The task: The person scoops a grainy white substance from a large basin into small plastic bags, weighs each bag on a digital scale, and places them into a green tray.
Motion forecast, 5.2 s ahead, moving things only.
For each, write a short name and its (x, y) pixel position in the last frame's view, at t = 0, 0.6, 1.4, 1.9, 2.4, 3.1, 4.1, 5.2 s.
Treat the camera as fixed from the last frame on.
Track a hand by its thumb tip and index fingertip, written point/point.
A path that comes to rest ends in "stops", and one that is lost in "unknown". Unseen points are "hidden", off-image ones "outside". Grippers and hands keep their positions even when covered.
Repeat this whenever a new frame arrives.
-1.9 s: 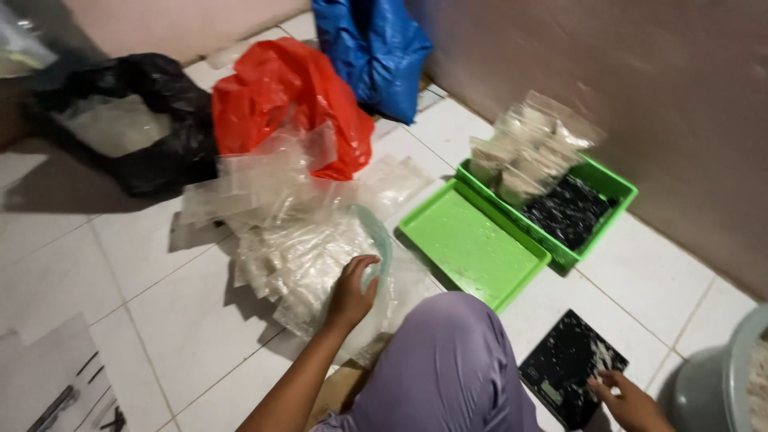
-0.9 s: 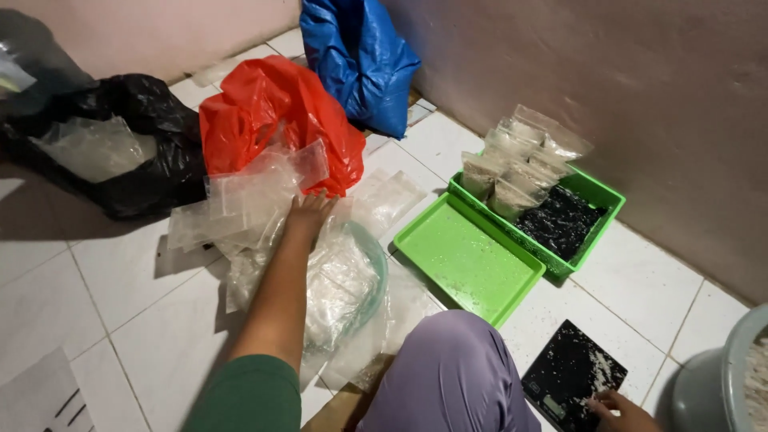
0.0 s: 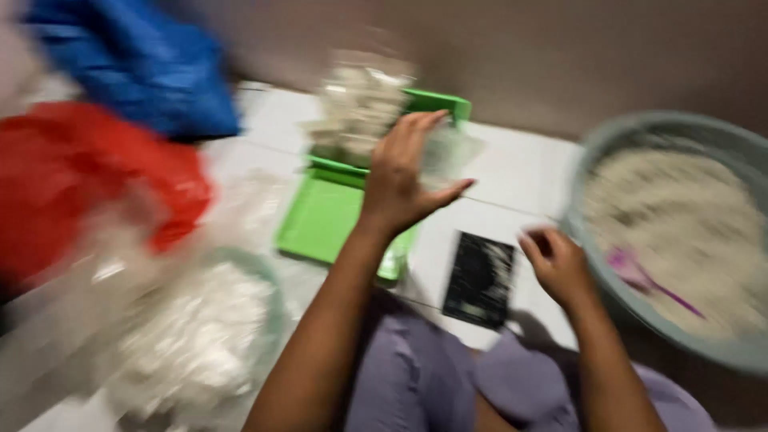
small clear plastic bag: (444, 154) (543, 249) (526, 238) (530, 241) (536, 241) (622, 194) (634, 213) (633, 212)
pink plastic scoop: (636, 274) (636, 274) (621, 265) (650, 280) (629, 277) (646, 268) (722, 208) (750, 272)
left hand: (472, 189)/(446, 116) (542, 291)/(557, 219) (530, 276)/(536, 209) (535, 281)/(538, 212) (540, 275)/(536, 220) (646, 250)/(634, 166) (640, 249)/(615, 190) (630, 248)/(615, 189)
right hand: (521, 242)/(528, 237) (571, 245)/(568, 250) (632, 287)/(641, 293) (666, 306)/(627, 290) (639, 286)/(642, 294) (656, 278)/(655, 285) (751, 225)/(751, 231) (766, 289)/(765, 297)

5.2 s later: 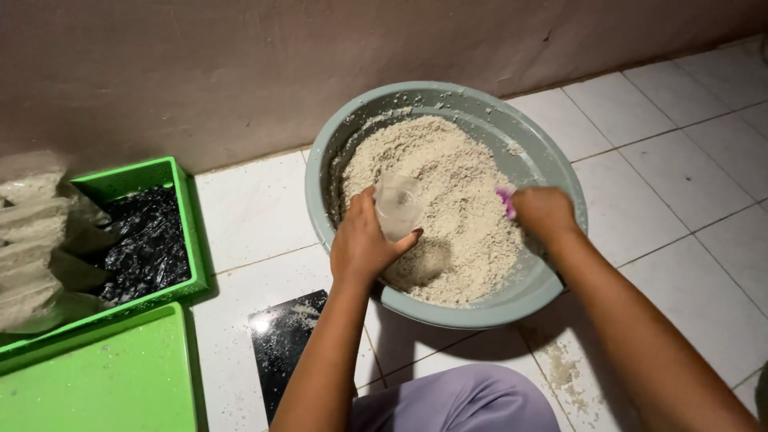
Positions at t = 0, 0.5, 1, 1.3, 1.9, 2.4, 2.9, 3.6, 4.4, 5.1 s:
pink plastic scoop: (508, 202) (465, 247) (471, 176) (439, 177) (421, 165) (439, 215) (450, 243) (443, 178) (458, 170) (438, 272)
right hand: (524, 208)/(527, 214) (475, 243)/(481, 245) (498, 174)/(505, 182) (460, 168)/(472, 172) (468, 152)/(476, 170) (446, 205)/(447, 226) (468, 239)/(471, 243) (465, 171)/(475, 175) (500, 172)/(514, 178) (452, 263)/(457, 267)

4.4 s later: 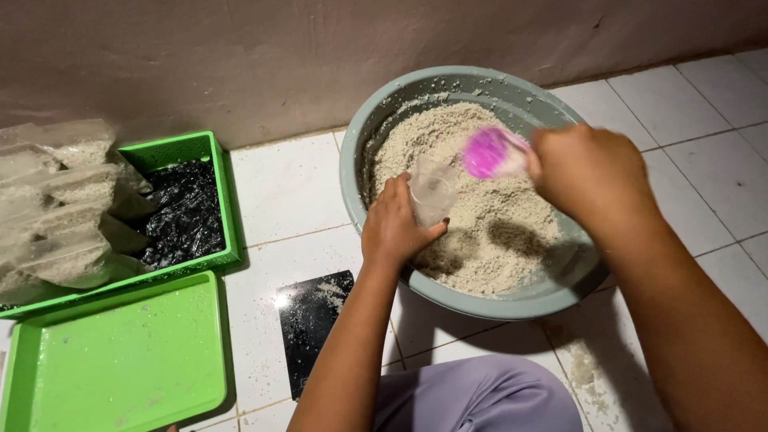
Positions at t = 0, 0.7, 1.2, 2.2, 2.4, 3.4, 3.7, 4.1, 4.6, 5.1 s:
pink plastic scoop: (497, 154) (461, 258) (515, 170) (448, 176) (434, 191) (460, 231) (509, 175) (461, 171) (508, 164) (473, 247)
right hand: (542, 157)/(556, 165) (477, 250)/(481, 255) (547, 174)/(548, 182) (488, 166)/(504, 177) (465, 176)/(480, 184) (486, 231)/(488, 232) (551, 178)/(548, 187) (495, 165)/(502, 174) (562, 169)/(569, 184) (469, 190)/(473, 203)

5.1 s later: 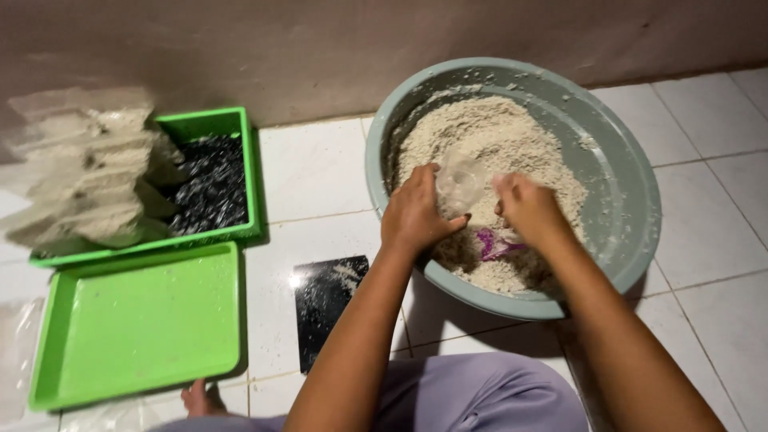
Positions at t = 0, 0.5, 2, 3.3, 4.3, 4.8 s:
small clear plastic bag: (460, 186) (467, 194) (251, 309) (316, 300) (331, 309) (331, 309)
left hand: (461, 224)/(435, 170) (451, 229)/(421, 140) (245, 301)/(244, 312) (285, 276)/(262, 274) (293, 299)/(280, 281) (286, 298)/(274, 286)
right hand: (497, 187)/(500, 200) (498, 183)/(490, 200) (276, 294)/(282, 303) (351, 276)/(357, 286) (516, 247)/(528, 235) (509, 249)/(512, 258)

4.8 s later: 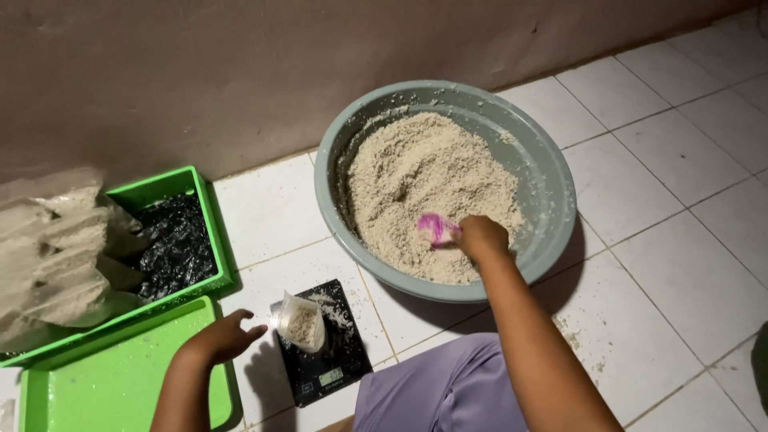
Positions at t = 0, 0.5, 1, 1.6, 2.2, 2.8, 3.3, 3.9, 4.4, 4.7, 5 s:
pink plastic scoop: (439, 229) (418, 232) (428, 226) (425, 213) (335, 280) (320, 290) (305, 283) (381, 223) (423, 202) (414, 217) (417, 226)
left hand: (263, 327)/(250, 320) (266, 325)/(252, 318) (265, 324)/(252, 318) (271, 302)/(275, 313) (288, 310)/(277, 315) (292, 313)/(283, 313) (260, 302)/(259, 308) (257, 322)/(240, 306) (257, 322)/(242, 312) (259, 329)/(247, 318) (258, 329)/(245, 319)
right hand: (457, 234)/(462, 242) (428, 239)/(432, 242) (443, 226)/(442, 231) (452, 216)/(449, 221) (363, 272)/(366, 270) (344, 274)/(348, 273) (326, 278)/(334, 289) (413, 219)/(420, 232) (452, 210)/(456, 210) (424, 231)/(430, 221) (433, 228)/(432, 231)

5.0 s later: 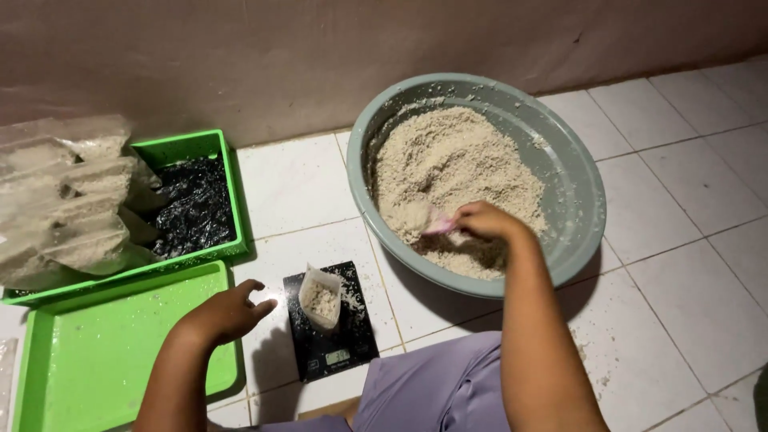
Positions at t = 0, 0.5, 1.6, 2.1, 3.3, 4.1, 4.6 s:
pink plastic scoop: (439, 224) (448, 201) hidden (345, 264) (433, 203) (450, 221) (437, 203)
left hand: (272, 304)/(258, 292) (275, 269)/(272, 280) (300, 292)/(290, 290) (261, 273)/(248, 286) (250, 284)/(234, 289) (252, 299)/(236, 302) (259, 283)/(242, 293)
right hand: (456, 228)/(454, 232) (476, 209)/(474, 213) (337, 266)/(337, 278) (377, 262)/(385, 263) (470, 215)/(468, 215) (469, 225)/(470, 233) (473, 213)/(470, 217)

